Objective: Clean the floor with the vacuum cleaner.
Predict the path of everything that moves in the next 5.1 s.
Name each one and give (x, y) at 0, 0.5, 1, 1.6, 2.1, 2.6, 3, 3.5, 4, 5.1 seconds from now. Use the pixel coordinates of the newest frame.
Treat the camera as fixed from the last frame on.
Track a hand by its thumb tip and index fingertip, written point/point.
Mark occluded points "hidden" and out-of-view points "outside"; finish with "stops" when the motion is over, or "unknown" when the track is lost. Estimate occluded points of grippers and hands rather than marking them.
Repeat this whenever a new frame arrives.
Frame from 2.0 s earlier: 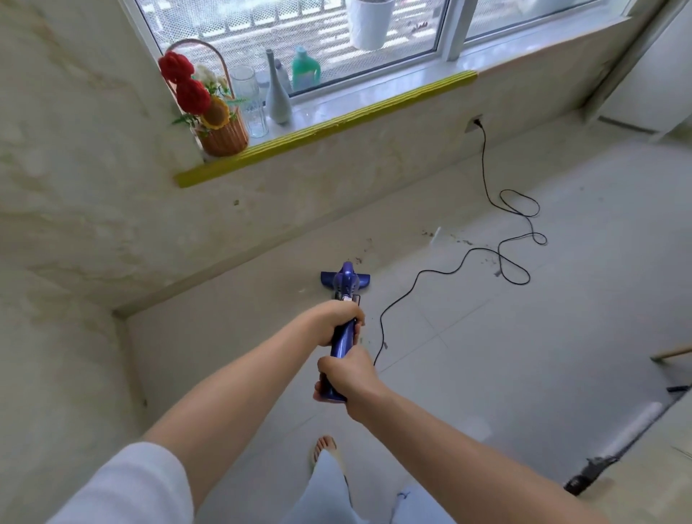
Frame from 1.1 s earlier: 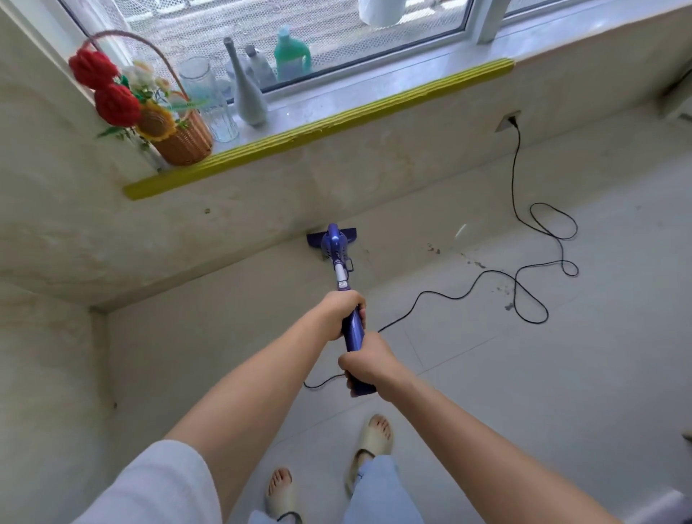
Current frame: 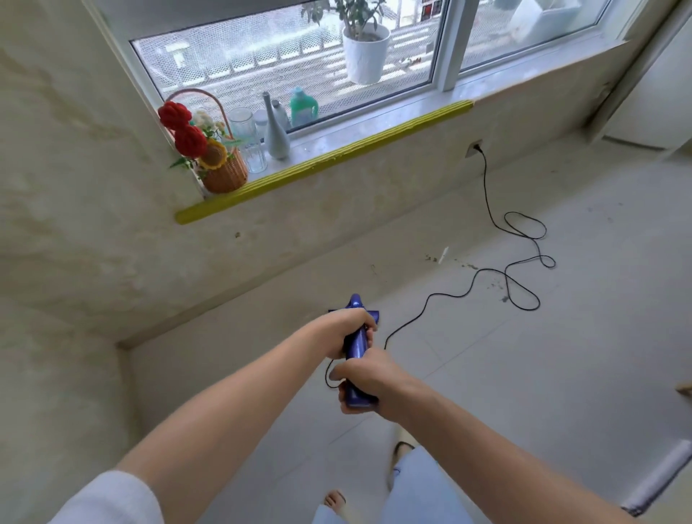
blue stick vacuum cleaner: (356, 333) (355, 284) (384, 238) (392, 257) (373, 328) (359, 330) (389, 252) (415, 214) (405, 229) (404, 207)
left hand: (374, 333)/(371, 332) (361, 313)/(359, 312) (396, 265)/(396, 261) (408, 285)/(408, 282) (378, 356)/(374, 352) (350, 334)/(343, 334) (383, 271)/(379, 274) (417, 238)/(417, 237) (414, 260)/(411, 257) (397, 227)/(394, 227)
right hand: (334, 380)/(339, 364) (321, 350)/(327, 339) (385, 298)/(384, 288) (396, 324)/(397, 313) (322, 403)/(333, 382) (281, 358)/(290, 339) (337, 289)/(344, 277) (395, 262)/(398, 255) (381, 279)/(386, 275) (359, 237)/(360, 232)

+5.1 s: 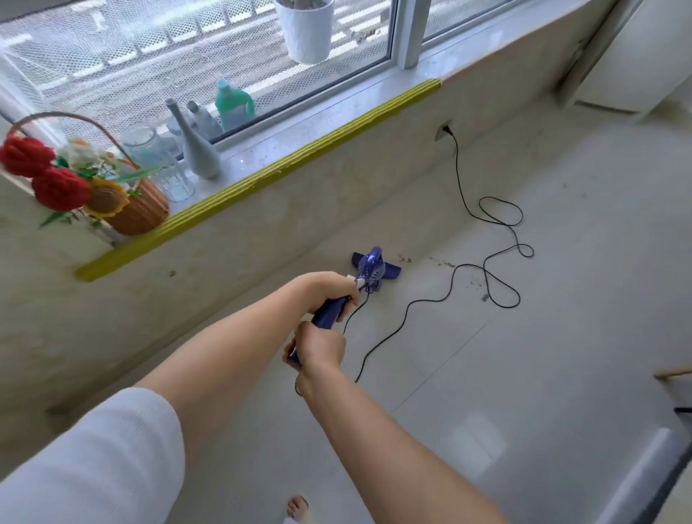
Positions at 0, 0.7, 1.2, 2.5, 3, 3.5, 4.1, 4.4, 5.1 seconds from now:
blue stick vacuum cleaner: (361, 282) (416, 254) (384, 314) (415, 249) (414, 238) (406, 264) (330, 320) (288, 338) (323, 332)
left hand: (354, 303)/(351, 307) (425, 288)/(425, 286) (394, 345)/(391, 342) (420, 285)/(422, 282) (418, 270)/(417, 267) (407, 297)/(407, 298) (328, 360)/(323, 362) (277, 385)/(273, 386) (304, 365)/(306, 360)
right hand: (301, 340)/(302, 331) (404, 333)/(407, 327) (345, 403)/(352, 392) (393, 319)/(395, 312) (387, 303)/(390, 295) (374, 336)/(382, 329) (264, 400)/(274, 392) (206, 421)/(218, 415) (304, 398)/(303, 394)

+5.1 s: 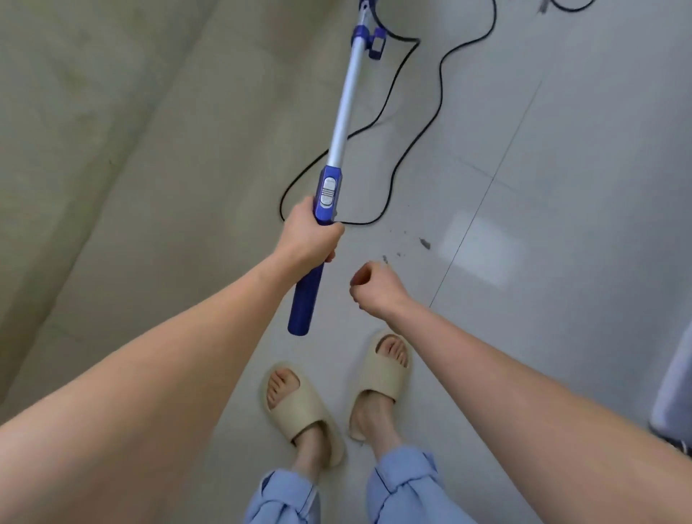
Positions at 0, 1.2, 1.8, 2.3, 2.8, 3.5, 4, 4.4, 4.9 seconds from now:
blue stick vacuum cleaner: (341, 135) (447, 70) hidden hidden hidden hidden hidden hidden hidden
black power cord: (440, 103) (543, 100) hidden hidden (589, 184) stops
left hand: (332, 229)/(330, 219) (442, 206)/(442, 195) unknown
right hand: (357, 289)/(350, 284) (470, 221)/(477, 236) outside outside unknown

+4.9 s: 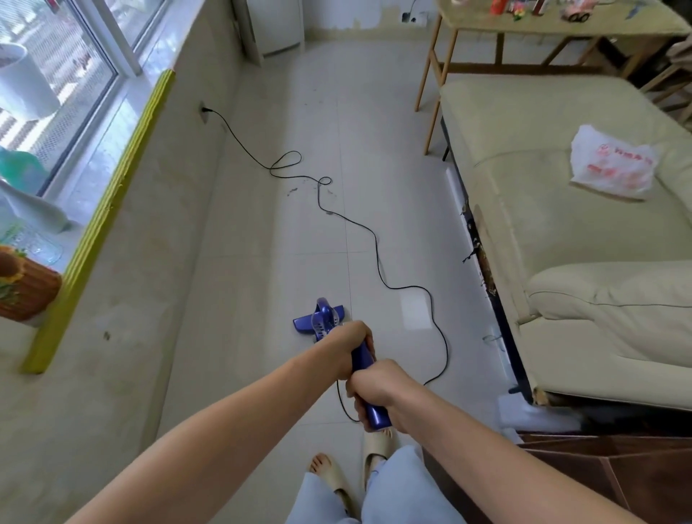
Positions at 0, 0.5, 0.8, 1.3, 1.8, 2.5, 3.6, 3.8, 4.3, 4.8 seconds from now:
blue stick vacuum cleaner: (329, 326) (318, 307) (315, 304) (317, 246) (322, 266) (344, 301) (313, 245) (309, 253) (291, 288) (282, 221)
left hand: (366, 347)/(368, 343) (353, 329)/(351, 326) (347, 331)/(347, 327) (340, 271)/(340, 269) (346, 289)/(346, 287) (358, 297)/(354, 299) (342, 262)/(342, 259) (344, 270)/(343, 269) (344, 297)/(340, 295) (307, 239)/(304, 237)
right hand: (352, 393)/(352, 381) (338, 372)/(336, 362) (330, 377)/(329, 369) (338, 308)/(335, 303) (342, 327)/(339, 319) (345, 333)/(342, 331) (344, 297)/(341, 290) (346, 305)/(341, 297) (333, 340)/(330, 332) (295, 271)/(294, 262)

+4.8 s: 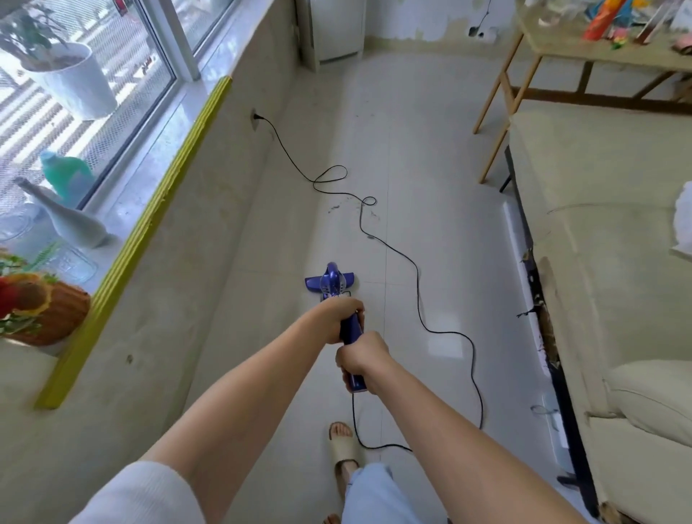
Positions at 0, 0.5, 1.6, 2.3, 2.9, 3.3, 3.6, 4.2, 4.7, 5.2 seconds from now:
blue stick vacuum cleaner: (337, 294) (319, 209) (298, 126) (319, 157) (317, 149) (297, 127) (284, 128) (260, 113) (264, 123) (283, 128)
left hand: (364, 316)/(362, 318) (336, 230)/(335, 227) (312, 150)/(311, 143) (350, 183)/(344, 179) (341, 171)/(339, 166) (321, 150)/(321, 144) (316, 141)/(316, 142) (282, 133)/(280, 128) (284, 145)/(279, 139) (319, 153)/(316, 145)
right hand: (347, 365)/(347, 349) (322, 262)/(321, 254) (298, 166)/(300, 167) (333, 196)/(332, 187) (331, 187)/(331, 187) (315, 155)/(312, 150) (313, 149)/(312, 143) (270, 144)/(269, 142) (278, 156)/(277, 154) (301, 156)/(300, 150)

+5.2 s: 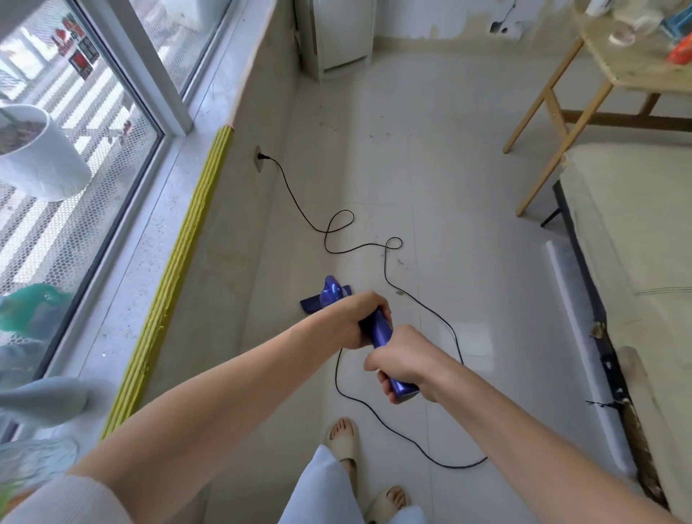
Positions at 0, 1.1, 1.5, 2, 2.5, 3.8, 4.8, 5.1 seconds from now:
blue stick vacuum cleaner: (337, 297) (388, 286) (456, 374) (441, 328) (441, 324) (431, 278) (527, 272) (493, 256)
left hand: (386, 317)/(385, 313) (429, 313)/(429, 309) (515, 412)/(518, 408) (473, 363)/(476, 359) (468, 357)/(468, 355) (474, 307)/(474, 302) (548, 325)/(546, 321) (507, 300)/(508, 296)
right hand: (377, 364)/(376, 360) (422, 353)/(419, 343) (515, 477)/(509, 461) (460, 408)/(453, 393) (459, 409)/(458, 400) (473, 349)/(468, 337) (525, 367)/(526, 355) (486, 327)/(487, 318)

